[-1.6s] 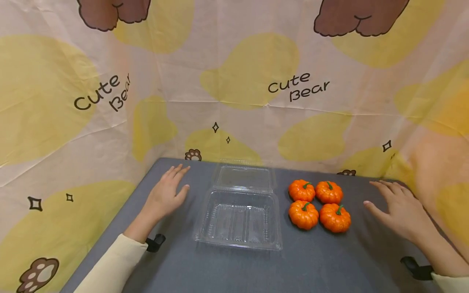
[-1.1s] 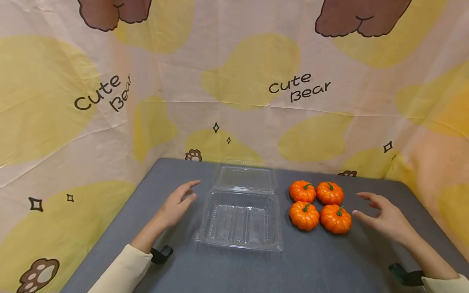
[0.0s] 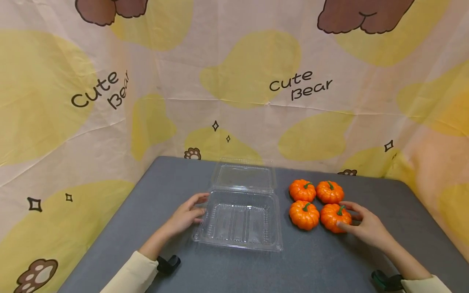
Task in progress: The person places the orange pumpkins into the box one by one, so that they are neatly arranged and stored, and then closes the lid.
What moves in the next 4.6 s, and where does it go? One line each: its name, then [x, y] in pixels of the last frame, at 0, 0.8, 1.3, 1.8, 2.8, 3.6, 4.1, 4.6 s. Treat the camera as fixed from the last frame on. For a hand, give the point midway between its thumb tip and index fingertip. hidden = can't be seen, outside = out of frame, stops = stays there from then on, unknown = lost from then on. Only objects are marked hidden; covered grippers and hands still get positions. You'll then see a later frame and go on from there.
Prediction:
small orange pumpkin: [336, 219] [337, 219] [340, 209] [328, 200] [285, 203] [243, 215] [226, 221] [221, 225]
right hand: [335, 214] [336, 214] [340, 204] [329, 197] [284, 198] [240, 213] [222, 218] [216, 222]

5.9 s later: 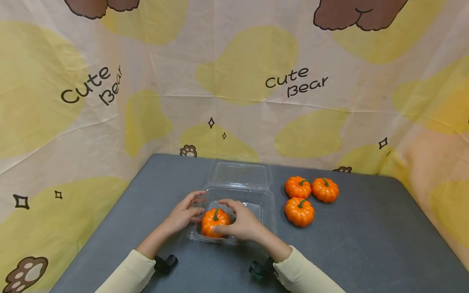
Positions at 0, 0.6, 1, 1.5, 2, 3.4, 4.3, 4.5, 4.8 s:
small orange pumpkin: [299, 212] [299, 212] [299, 212] [299, 212] [299, 212] [298, 213] [297, 209] [295, 208] [286, 205]
right hand: [213, 215] [231, 206] [254, 195] [280, 189] [296, 192] [294, 204] [293, 201] [290, 199] [281, 197]

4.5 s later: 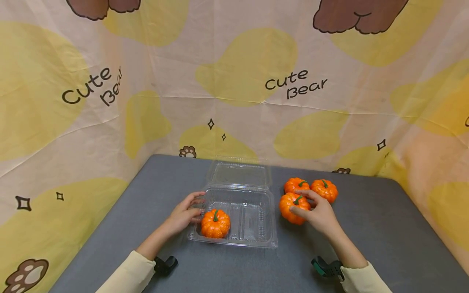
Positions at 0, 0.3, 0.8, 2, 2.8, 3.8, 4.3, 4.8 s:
small orange pumpkin: [295, 208] [286, 205] [264, 209] [244, 225] stops
right hand: [290, 200] [281, 198] [259, 204] [236, 224] [239, 224] [260, 195] [282, 182] [304, 173]

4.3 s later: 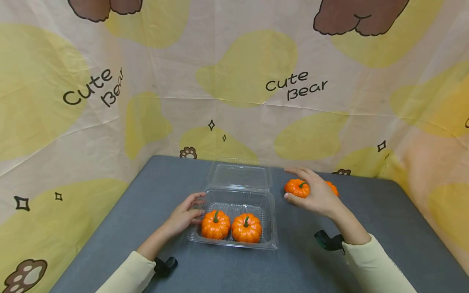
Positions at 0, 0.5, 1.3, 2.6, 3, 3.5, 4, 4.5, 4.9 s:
small orange pumpkin: [331, 190] [331, 190] [331, 190] [325, 192] [328, 192] [327, 190] [320, 186] [305, 182] [286, 181]
right hand: [282, 183] [304, 174] [323, 178] [323, 185] [326, 184] [326, 182] [319, 178] [303, 175] [285, 176]

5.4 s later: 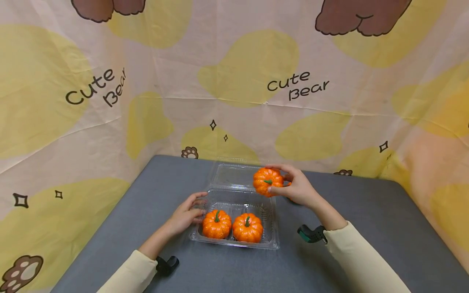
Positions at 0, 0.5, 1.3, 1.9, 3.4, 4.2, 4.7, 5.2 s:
small orange pumpkin: [268, 182] [252, 184] [231, 192] [227, 197] stops
right hand: [264, 179] [248, 180] [225, 189] [220, 195] [219, 195] [239, 186] [259, 172] [282, 165]

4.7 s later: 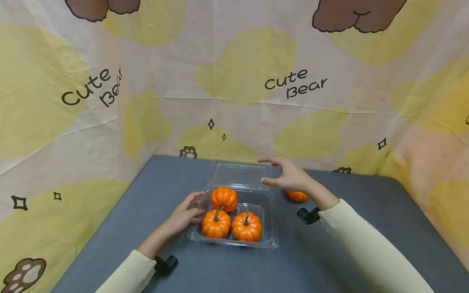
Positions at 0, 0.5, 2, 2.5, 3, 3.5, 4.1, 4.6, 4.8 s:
small orange pumpkin: [297, 195] [297, 195] [297, 190] [297, 190] [298, 190] [296, 190] [283, 185] [268, 189] [263, 191]
right hand: [257, 171] [281, 164] [298, 184] [298, 184] [299, 185] [298, 185] [285, 181] [270, 186] [263, 189]

